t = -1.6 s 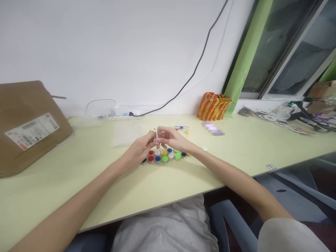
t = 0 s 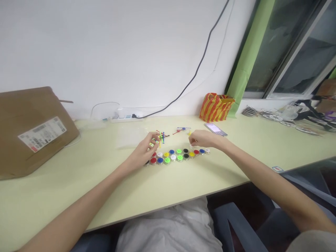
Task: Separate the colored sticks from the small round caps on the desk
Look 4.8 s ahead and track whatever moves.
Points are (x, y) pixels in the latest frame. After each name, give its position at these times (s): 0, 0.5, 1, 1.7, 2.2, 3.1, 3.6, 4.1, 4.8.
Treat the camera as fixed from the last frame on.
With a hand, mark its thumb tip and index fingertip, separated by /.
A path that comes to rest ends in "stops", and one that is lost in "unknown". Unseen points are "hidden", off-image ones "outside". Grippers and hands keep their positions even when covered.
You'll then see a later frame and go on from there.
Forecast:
white round cap: (175, 145) (191, 149) stops
blue stick: (183, 128) (183, 128) (183, 123) (163, 139) (160, 129) (151, 132) hidden hidden hidden
blue round cap: (183, 129) (184, 126) (185, 124) (160, 137) (161, 129) (181, 132) (195, 146) stops
left hand: (160, 143)/(161, 138) (157, 144)/(160, 136) (157, 144)/(159, 135) (157, 138)/(160, 141) (155, 136)/(154, 136) (154, 133)/(158, 136) (154, 134)/(156, 135) (152, 130)/(156, 133) (151, 130)/(156, 133)
right hand: (194, 145)/(194, 148) (186, 129)/(183, 126) (187, 125)/(184, 124) (154, 139)/(160, 139) (157, 130)/(159, 132) (182, 132)/(181, 135) (199, 138)/(197, 142) (218, 126)/(217, 129) (215, 121)/(213, 125)

